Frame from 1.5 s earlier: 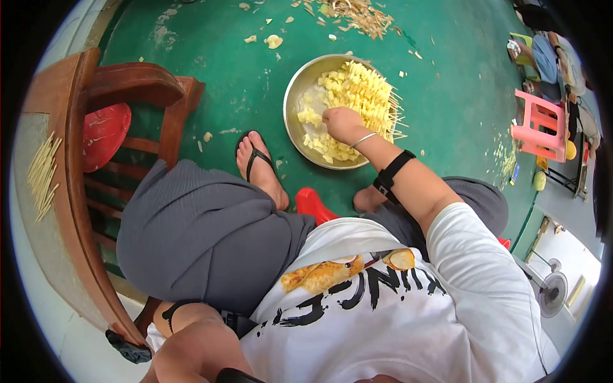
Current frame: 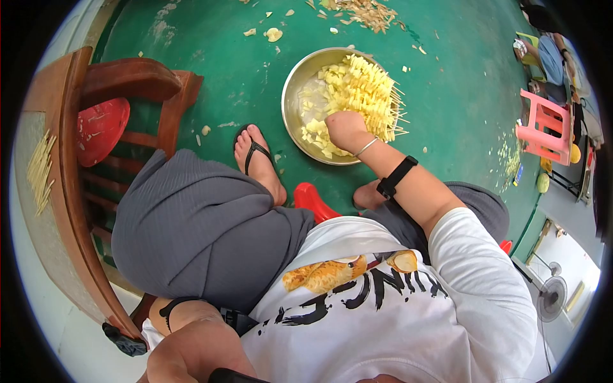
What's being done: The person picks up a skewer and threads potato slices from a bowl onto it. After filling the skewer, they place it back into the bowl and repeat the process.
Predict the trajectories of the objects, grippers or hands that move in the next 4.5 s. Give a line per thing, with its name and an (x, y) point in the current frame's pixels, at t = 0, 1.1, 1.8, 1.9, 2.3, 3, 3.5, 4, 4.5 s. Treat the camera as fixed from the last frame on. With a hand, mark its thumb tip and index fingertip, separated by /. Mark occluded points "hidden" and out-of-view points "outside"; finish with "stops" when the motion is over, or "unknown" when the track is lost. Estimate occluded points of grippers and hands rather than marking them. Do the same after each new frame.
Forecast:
wooden skewer with potato slices: (319, 125) (324, 113) (320, 114) (319, 113) (317, 113) (326, 118) (355, 122) (441, 121) (564, 168)
right hand: (337, 128)/(336, 130) (342, 118)/(343, 120) (337, 118)/(338, 120) (336, 118)/(337, 120) (333, 119)/(334, 122) (344, 123)/(343, 125) (368, 139)/(363, 140) (453, 139)/(439, 150) (569, 192)/(547, 156)

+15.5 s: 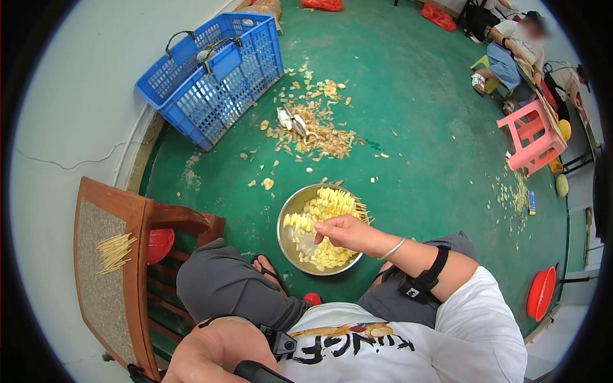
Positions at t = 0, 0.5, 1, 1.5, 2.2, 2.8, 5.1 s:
wooden skewer with potato slices: (306, 223) (306, 223) (306, 223) (307, 221) (313, 203) (318, 193) (310, 209)

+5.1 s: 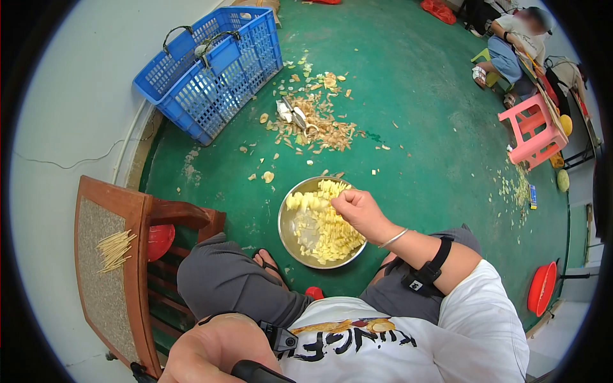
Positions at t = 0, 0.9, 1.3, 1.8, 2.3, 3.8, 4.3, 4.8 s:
right hand: (334, 202)/(340, 213) (338, 201)/(333, 205) stops

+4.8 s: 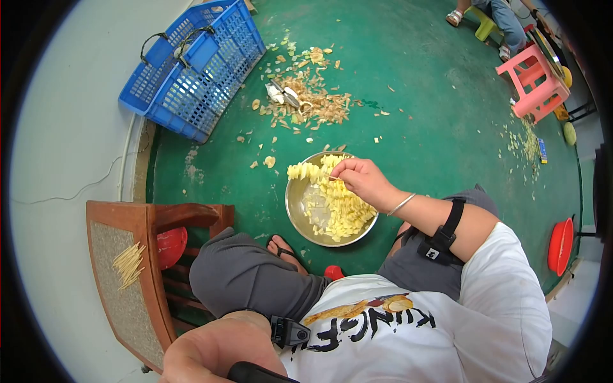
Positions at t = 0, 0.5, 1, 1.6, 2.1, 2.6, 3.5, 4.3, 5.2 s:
wooden skewer with potato slices: (310, 171) (310, 173) (309, 173) (310, 175) (312, 172) (334, 196) (326, 227) (324, 227) (332, 229)
right hand: (342, 177)/(334, 181) (342, 177)/(334, 181) (342, 178)/(334, 181) (342, 179)/(334, 182) (342, 173)/(337, 179) (353, 200)/(352, 201) (342, 227)/(341, 227) (338, 223)/(338, 222) (346, 228)/(350, 227)

